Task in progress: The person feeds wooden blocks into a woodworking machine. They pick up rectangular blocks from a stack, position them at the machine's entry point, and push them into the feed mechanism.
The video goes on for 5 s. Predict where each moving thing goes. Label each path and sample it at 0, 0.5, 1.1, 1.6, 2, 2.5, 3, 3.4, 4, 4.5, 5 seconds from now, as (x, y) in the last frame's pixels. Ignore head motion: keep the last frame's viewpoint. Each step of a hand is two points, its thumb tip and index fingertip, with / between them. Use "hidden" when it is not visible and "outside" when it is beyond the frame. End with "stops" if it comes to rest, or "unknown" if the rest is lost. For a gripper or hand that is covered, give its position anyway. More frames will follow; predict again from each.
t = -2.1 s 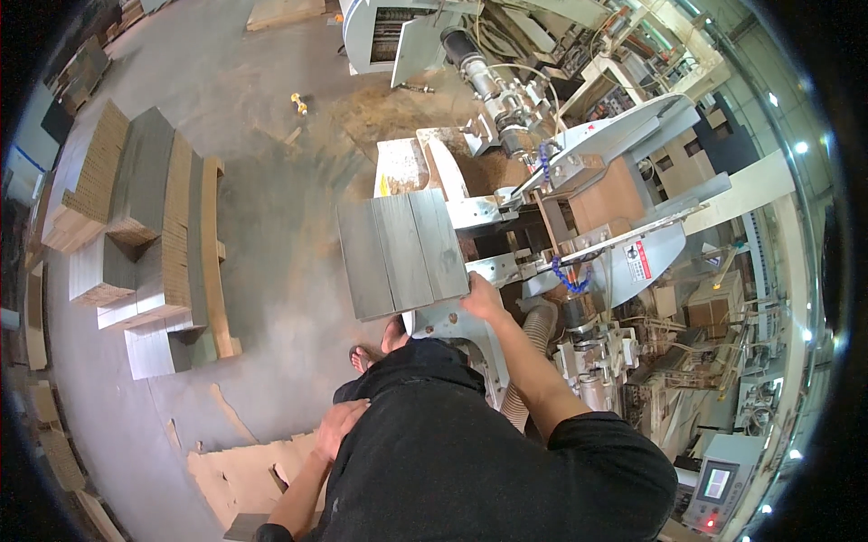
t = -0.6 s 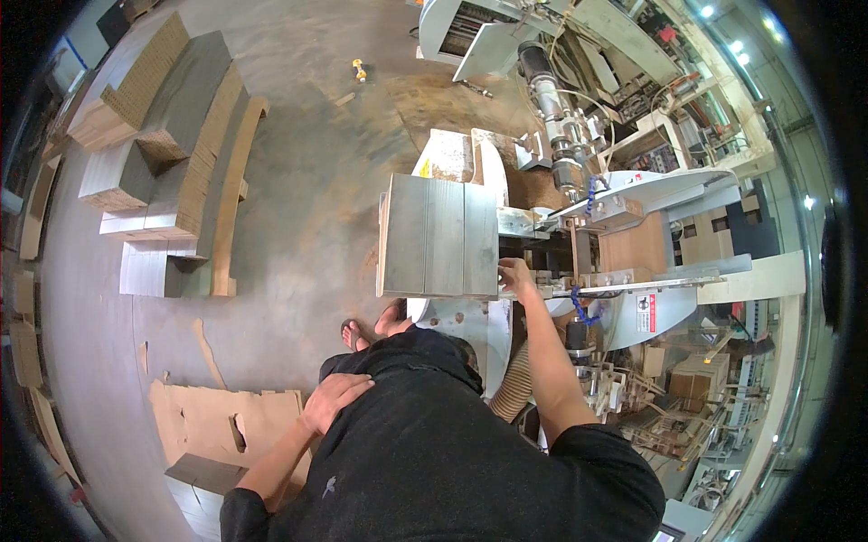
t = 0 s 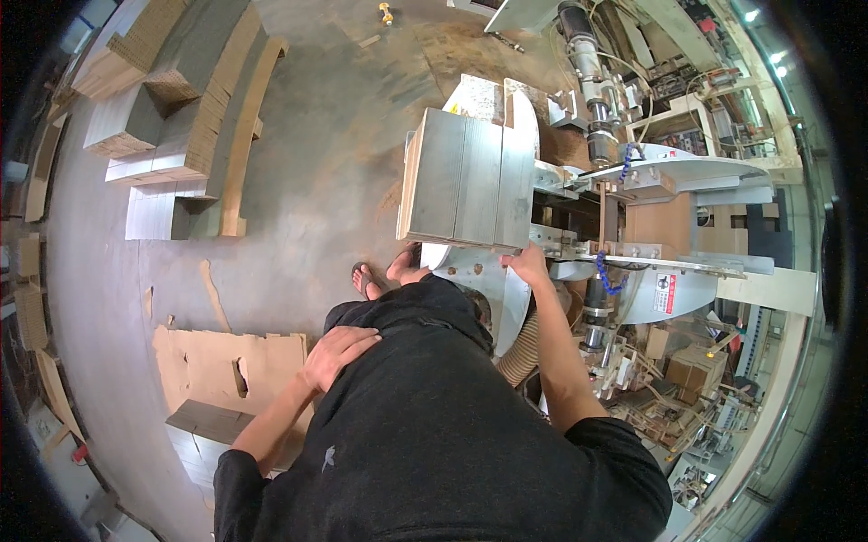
grey wood-grain board: hidden hidden hidden (590, 216) (570, 204) (568, 208) (545, 201) hidden hidden hidden hidden
right hand: (500, 262)/(510, 243) (508, 254)/(513, 238) (509, 258)/(513, 239) (536, 244)/(541, 228) (561, 219)/(580, 206) (571, 224)/(573, 224) (556, 212)/(553, 214) (512, 234)/(514, 220) (504, 254)/(513, 239) (493, 262)/(503, 243) (517, 257)/(516, 242)

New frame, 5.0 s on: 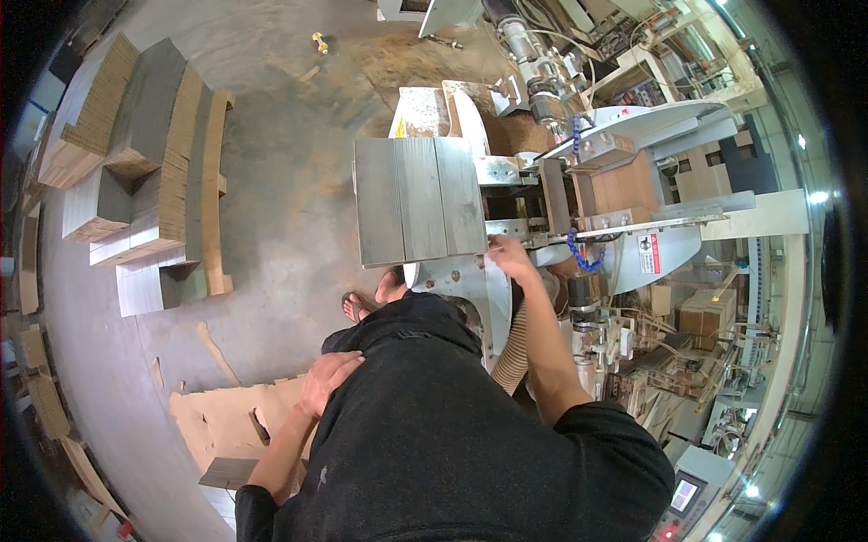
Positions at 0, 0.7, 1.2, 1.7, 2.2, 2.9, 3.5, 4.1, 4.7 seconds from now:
grey wood-grain board: (555, 196) (529, 188) (500, 187) hidden hidden hidden hidden (474, 205) (474, 205)
grey wood-grain board: hidden hidden hidden hidden hidden (547, 194) (547, 194) (547, 179) (604, 182)
right hand: (490, 255)/(486, 240) (531, 209)/(544, 199) (514, 200)/(509, 200) (483, 235)/(483, 216) (478, 258)/(485, 238) (469, 264)/(474, 252) (467, 266)/(472, 247) (531, 200)/(542, 191) (510, 205)/(506, 200)

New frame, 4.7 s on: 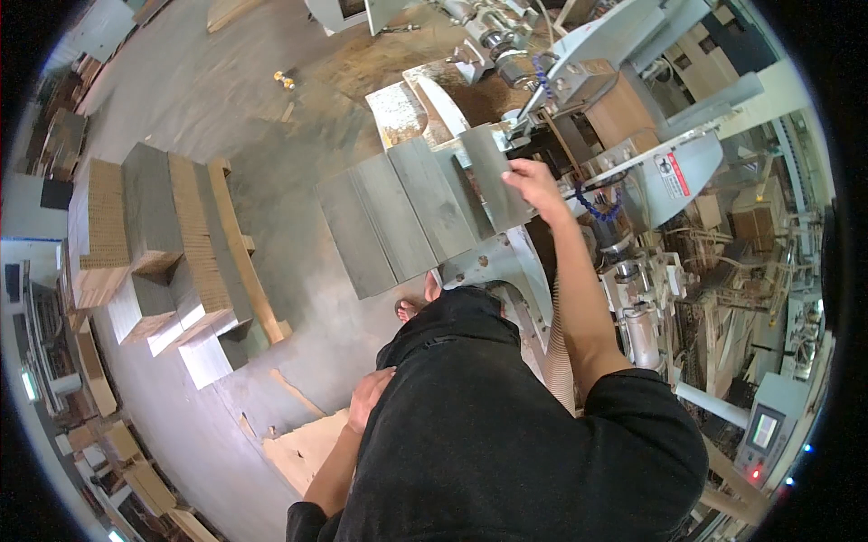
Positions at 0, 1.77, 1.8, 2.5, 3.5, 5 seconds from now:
grey wood-grain board: hidden (571, 139) (571, 139) (526, 148) (494, 160) hidden
right hand: (506, 178)/(501, 174) (487, 264)/(495, 233) (487, 264)/(494, 231) (529, 156)/(541, 138) (511, 160)/(510, 158) (501, 244)/(499, 232)

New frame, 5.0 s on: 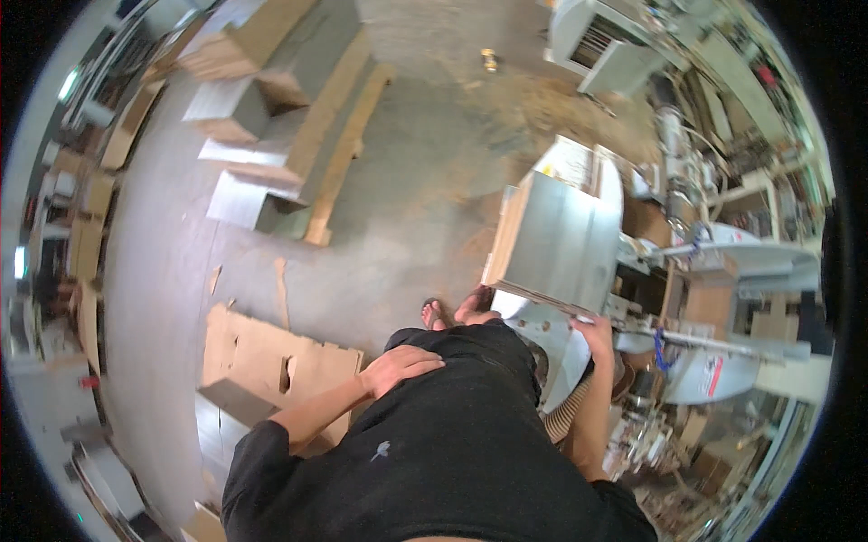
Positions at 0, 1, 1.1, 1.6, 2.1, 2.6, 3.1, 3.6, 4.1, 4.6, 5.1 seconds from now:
grey wood-grain board: hidden (640, 274) (637, 271) (624, 271) (594, 265) (597, 266) (601, 267) (601, 267) (601, 267) (601, 267) hidden
grey wood-grain board: hidden hidden hidden hidden hidden hidden hidden (678, 294) (645, 271) (621, 276) (598, 268)
left hand: (422, 384)/(439, 361) (428, 357)/(445, 340) (428, 354)/(447, 337) (434, 359)/(448, 336) (427, 359)/(441, 337) (421, 362)/(434, 341) (409, 388)/(421, 368) (404, 396)/(419, 380) (413, 362)/(425, 342) (431, 363)/(441, 342) (429, 366)/(442, 345)
right hand: (573, 323)/(577, 314) (625, 282)/(643, 278) (633, 280)/(651, 280) (633, 272)/(632, 270) (590, 285)/(604, 268) (575, 317)/(595, 290) (575, 318)/(597, 295) (582, 331)/(597, 318) (632, 276)/(647, 275) (627, 278)/(630, 281) (600, 275)/(603, 269)

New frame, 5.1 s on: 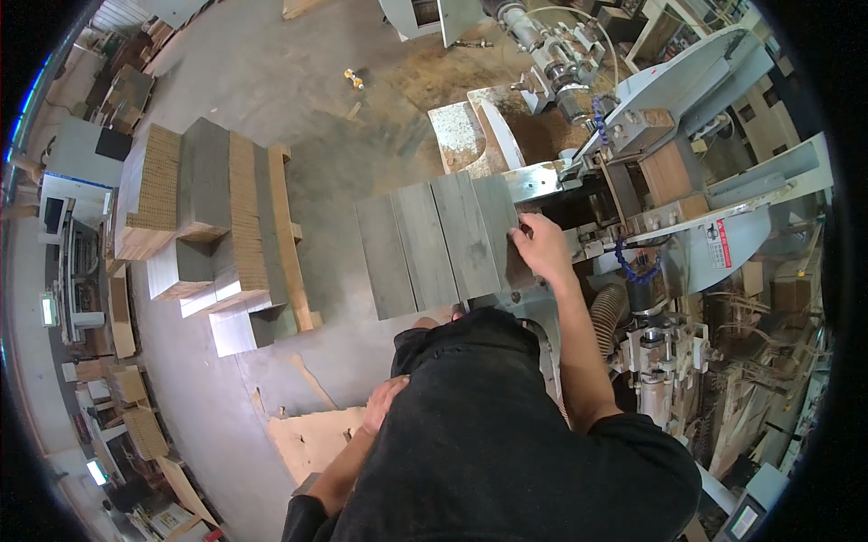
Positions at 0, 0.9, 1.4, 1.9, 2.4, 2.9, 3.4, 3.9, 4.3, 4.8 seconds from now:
grey wood-grain board: hidden hidden hidden (621, 189) (573, 190) (557, 221) (519, 224) (503, 230) stops
right hand: (515, 233)/(519, 222) (516, 286)/(521, 247) (517, 287)/(524, 247) (528, 292)/(531, 245) (570, 200)/(593, 185) (567, 223)/(573, 219) (527, 221)/(534, 220) (522, 292)/(525, 243) (520, 288)/(528, 256) (551, 270)/(554, 229)

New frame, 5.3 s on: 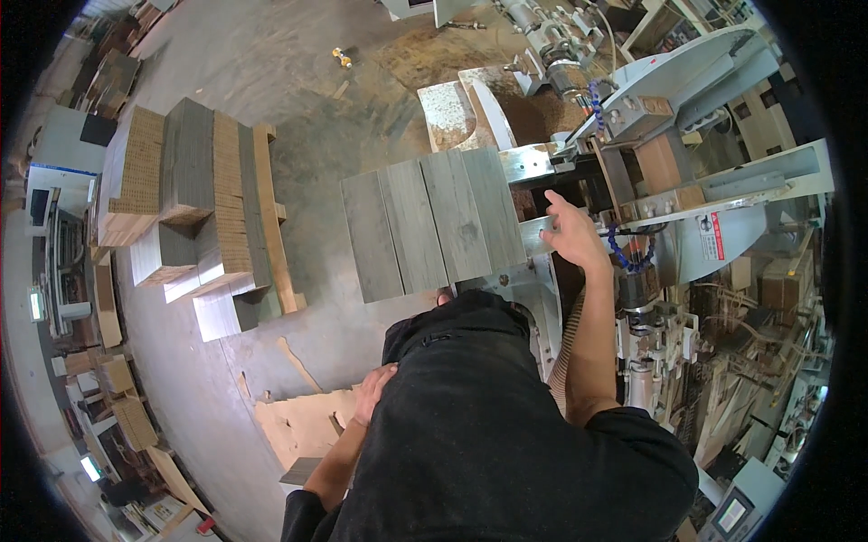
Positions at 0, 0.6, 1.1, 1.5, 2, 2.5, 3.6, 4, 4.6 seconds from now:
grey wood-grain board: (616, 173) (567, 172) (548, 200) (527, 194) (498, 206) stops
grey wood-grain board: hidden hidden hidden hidden hidden (607, 176) (607, 176) (563, 167) (537, 207)
right hand: (546, 234)/(551, 193) (565, 181)/(579, 172) (555, 194)/(562, 193) (540, 187)/(537, 187) (513, 224)/(516, 199) (516, 269)/(522, 231) (555, 171)/(571, 151) (560, 165)/(572, 160) (551, 197)/(556, 199)

